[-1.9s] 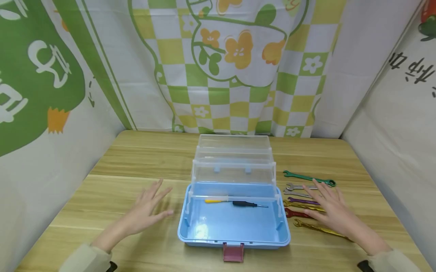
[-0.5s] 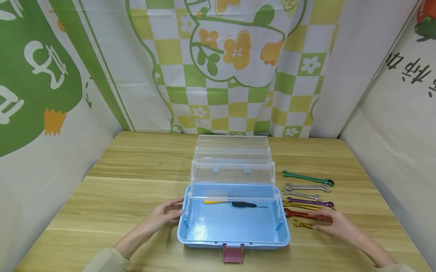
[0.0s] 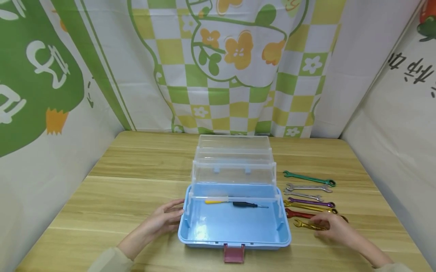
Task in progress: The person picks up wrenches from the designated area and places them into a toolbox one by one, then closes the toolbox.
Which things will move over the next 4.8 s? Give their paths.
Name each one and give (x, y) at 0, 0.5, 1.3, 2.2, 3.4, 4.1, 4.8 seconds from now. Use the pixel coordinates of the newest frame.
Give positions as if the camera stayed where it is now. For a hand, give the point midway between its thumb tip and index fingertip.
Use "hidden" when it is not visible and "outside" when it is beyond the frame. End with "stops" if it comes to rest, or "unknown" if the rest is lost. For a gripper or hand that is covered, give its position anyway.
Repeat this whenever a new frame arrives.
small gold ratchet wrench: (320, 229) (318, 229) (317, 230) (315, 199) (272, 173) (249, 172) (237, 178)
right hand: (302, 226) (302, 226) (301, 227) (296, 195) (257, 173) (235, 172) (222, 178)

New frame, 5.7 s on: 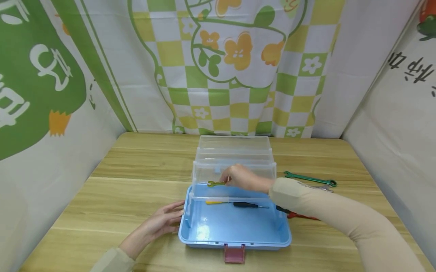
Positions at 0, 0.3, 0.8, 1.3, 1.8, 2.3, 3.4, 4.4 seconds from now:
right hand: (217, 183) (216, 183) (218, 181) (217, 181) (219, 180) (230, 181) (280, 192) (289, 209)

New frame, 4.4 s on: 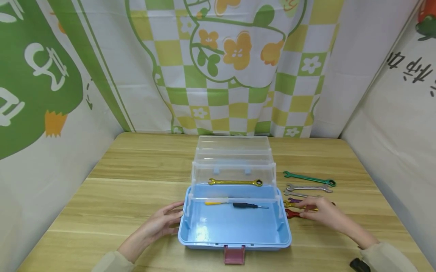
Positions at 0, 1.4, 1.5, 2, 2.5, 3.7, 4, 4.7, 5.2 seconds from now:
red ratchet wrench: (305, 216) (312, 215) (312, 215) (312, 216) (313, 217) (311, 214) (311, 210) (312, 195) (305, 186)
right hand: (289, 209) (290, 214) (291, 214) (291, 214) (291, 215) (292, 215) (293, 210) (295, 196) (288, 187)

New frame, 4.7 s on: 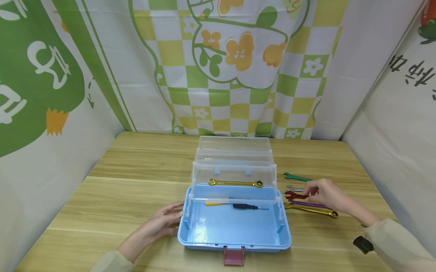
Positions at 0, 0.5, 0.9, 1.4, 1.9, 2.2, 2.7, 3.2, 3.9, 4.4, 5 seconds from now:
red ratchet wrench: (313, 197) (307, 187) (293, 181) (275, 177) (259, 175) (251, 176) (243, 179) (240, 184) (240, 189) stops
right hand: (295, 198) (288, 188) (275, 183) (257, 178) (241, 176) (234, 178) (225, 181) (221, 185) (221, 189) stops

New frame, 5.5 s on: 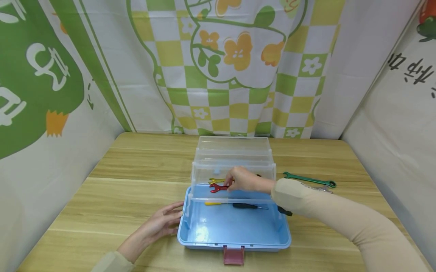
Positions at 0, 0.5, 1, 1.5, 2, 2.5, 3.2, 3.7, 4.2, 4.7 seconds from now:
gold ratchet wrench: (292, 207) (292, 207) (292, 207) (292, 207) (292, 207) (292, 207) (292, 207) (307, 207) stops
right hand: (220, 188) (221, 184) (228, 182) (247, 182) (267, 183) (278, 189) (287, 200) (288, 204) stops

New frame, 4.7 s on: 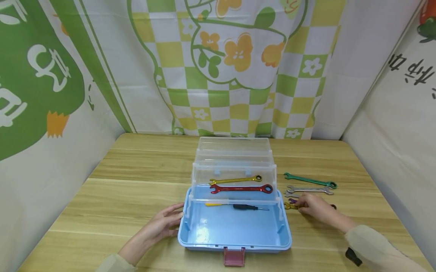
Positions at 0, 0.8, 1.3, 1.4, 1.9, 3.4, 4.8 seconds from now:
gold ratchet wrench: (307, 209) (307, 210) (306, 211) (305, 211) (306, 205) (287, 182) (240, 181)
right hand: (289, 206) (289, 207) (289, 209) (289, 208) (292, 203) (279, 182) (227, 182)

